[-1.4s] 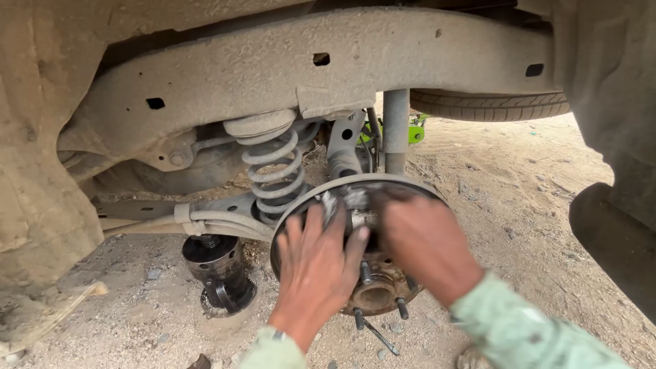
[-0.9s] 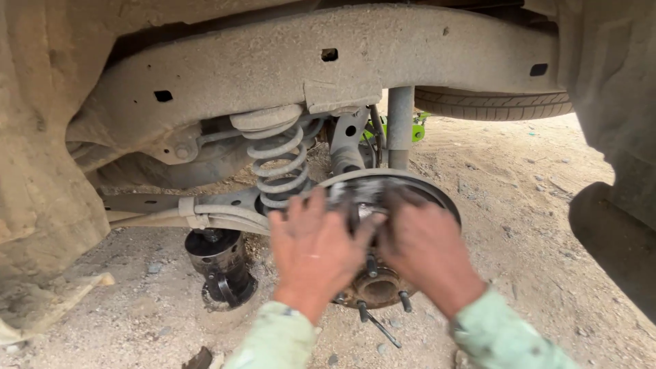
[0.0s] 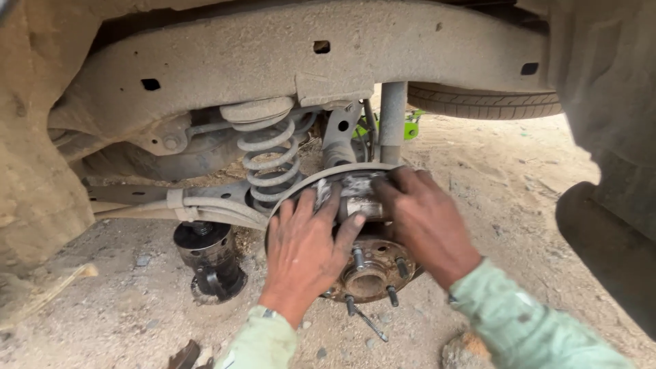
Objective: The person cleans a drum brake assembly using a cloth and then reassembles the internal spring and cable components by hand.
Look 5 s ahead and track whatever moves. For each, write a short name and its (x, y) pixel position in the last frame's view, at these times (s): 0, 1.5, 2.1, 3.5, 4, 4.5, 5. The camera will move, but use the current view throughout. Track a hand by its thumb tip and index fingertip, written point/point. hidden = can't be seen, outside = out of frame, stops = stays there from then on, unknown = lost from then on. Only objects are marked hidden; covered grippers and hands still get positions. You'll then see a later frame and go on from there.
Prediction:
dirty grey cloth: (348, 188) (357, 183) (302, 216) (289, 234) (284, 245) (315, 219) (309, 218)
left hand: (362, 215)/(332, 191) (327, 213)/(335, 201) (298, 250)/(292, 229) (297, 301)/(288, 254) (286, 297)/(288, 265) (321, 285)/(319, 258) (309, 283)/(312, 249)
right hand: (376, 225)/(378, 180) (419, 196)/(409, 180) (339, 229)/(338, 220) (299, 267)/(299, 248) (309, 279)/(312, 266) (318, 247)/(333, 224) (325, 247)/(332, 229)

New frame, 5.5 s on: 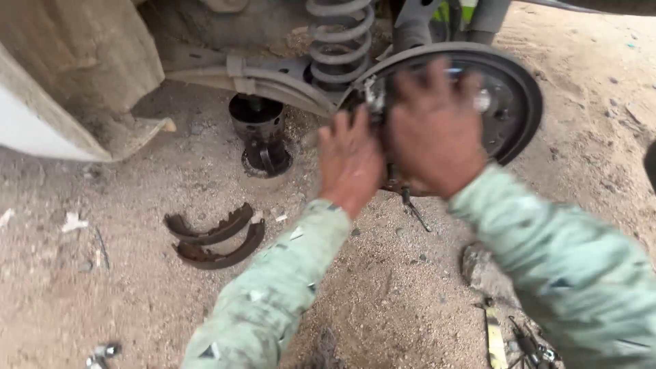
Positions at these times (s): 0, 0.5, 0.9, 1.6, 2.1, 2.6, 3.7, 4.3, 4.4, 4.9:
dirty grey cloth: (375, 95) (369, 119) (425, 87) (427, 116) (457, 117) (443, 123) (425, 111) (409, 123) (399, 128) (415, 110)
left hand: (367, 157)/(369, 133) (365, 168)/(361, 152) (398, 117)/(414, 93) (424, 103)/(424, 114) (436, 120)/(422, 106) (373, 138)/(375, 136) (344, 77)/(320, 47) (317, 159)/(307, 150) (321, 161)/(308, 158) (309, 100)/(303, 98)
right hand: (402, 139)/(411, 126) (387, 152)/(385, 123) (598, 98)/(631, 50) (501, 141)/(474, 122) (489, 126)/(476, 123) (526, 148)/(511, 134) (550, 122)/(544, 110) (519, 129)/(520, 109) (511, 134)/(514, 119) (540, 127)/(545, 104)

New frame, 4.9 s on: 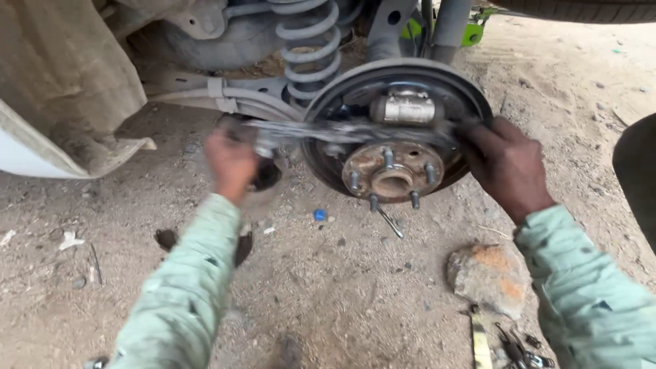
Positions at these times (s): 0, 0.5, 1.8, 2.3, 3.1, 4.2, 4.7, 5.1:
dirty grey cloth: (348, 132) (372, 132) (361, 140) (386, 143) (410, 137) (386, 132) (381, 127) (390, 132)
left hand: (256, 129)/(250, 127) (359, 135)/(358, 133) (311, 158)/(333, 131) (321, 157)/(367, 135) (342, 146)/(372, 137) (361, 139)/(361, 117) (367, 124)/(359, 101) (363, 141)/(364, 117)
right hand: (460, 140)/(460, 120) (441, 151)/(409, 134) (444, 176)/(419, 143) (433, 185)/(401, 142) (459, 172)/(442, 141) (441, 183)/(428, 136) (436, 165)/(402, 127) (439, 148)/(429, 132)

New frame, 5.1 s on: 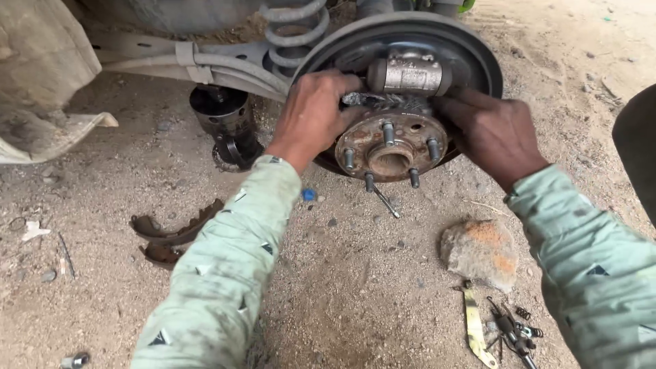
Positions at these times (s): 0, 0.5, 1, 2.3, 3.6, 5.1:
dirty grey cloth: (392, 103) (396, 107) (396, 100) (363, 113) (400, 113) (415, 98)
left hand: (362, 113)/(363, 85) (363, 110)/(368, 98) (347, 112)/(353, 94) (306, 132)/(299, 119) (319, 113)/(312, 90) (321, 69)/(350, 42)
right hand: (444, 120)/(434, 102) (450, 145)/(432, 112) (462, 124)/(449, 102) (448, 208)/(457, 206) (540, 112)/(527, 103) (486, 119)/(488, 109)

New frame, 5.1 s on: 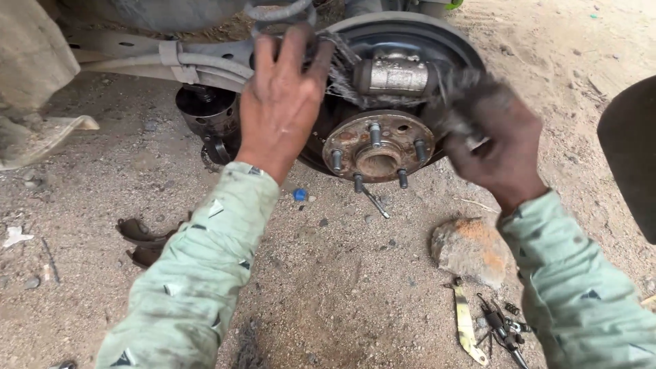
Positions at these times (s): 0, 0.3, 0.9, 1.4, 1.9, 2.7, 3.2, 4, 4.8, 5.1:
dirty grey cloth: (390, 101) (427, 95) (385, 107) (358, 113) (371, 97) (353, 109) (366, 116) (387, 112) (387, 108) (402, 110)
left hand: (296, 74)/(323, 46) (298, 106)/(323, 85) (318, 111)/(367, 103) (291, 109)/(332, 93) (314, 140)/(351, 90) (296, 152)/(333, 112) (279, 215)/(300, 168) (322, 105)/(321, 85) (343, 108)/(335, 92) (341, 108)/(327, 95)
right hand: (459, 121)/(461, 111) (521, 112)/(530, 108) (435, 113)/(396, 100) (442, 114)/(405, 91) (435, 134)/(407, 93) (425, 177)/(422, 158) (432, 163)/(429, 157) (504, 102)/(491, 112) (427, 118)/(425, 107) (442, 123)/(448, 115)

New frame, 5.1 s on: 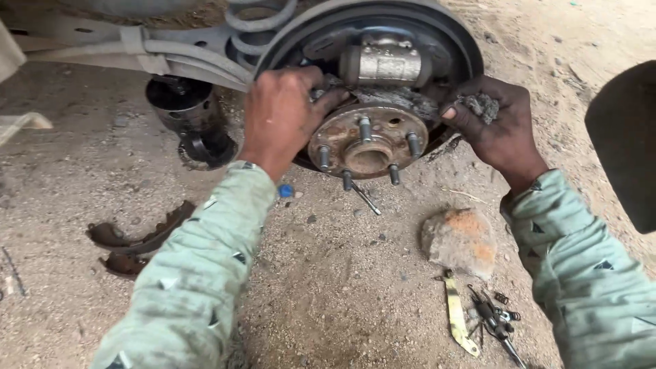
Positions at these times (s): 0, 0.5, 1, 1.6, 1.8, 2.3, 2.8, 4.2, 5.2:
dirty grey cloth: (400, 99) (404, 101) (405, 101) (398, 98) (387, 97) (360, 98) (372, 89) (463, 203) (382, 251)
left hand: (335, 97)/(320, 83) (342, 98)/(326, 87) (340, 98)/(322, 90) (337, 96)/(320, 88) (331, 89)/(320, 76) (330, 92)/(325, 67) (326, 98)/(339, 86) (281, 244)/(281, 233) (385, 251)/(377, 216)
right hand: (441, 113)/(448, 105) (447, 121)/(453, 122) (449, 132)/(450, 127) (435, 127)/(447, 124) (425, 122)/(433, 92) (425, 113)/(384, 96) (443, 117)/(414, 96) (502, 202)/(465, 194) (415, 252)/(409, 208)

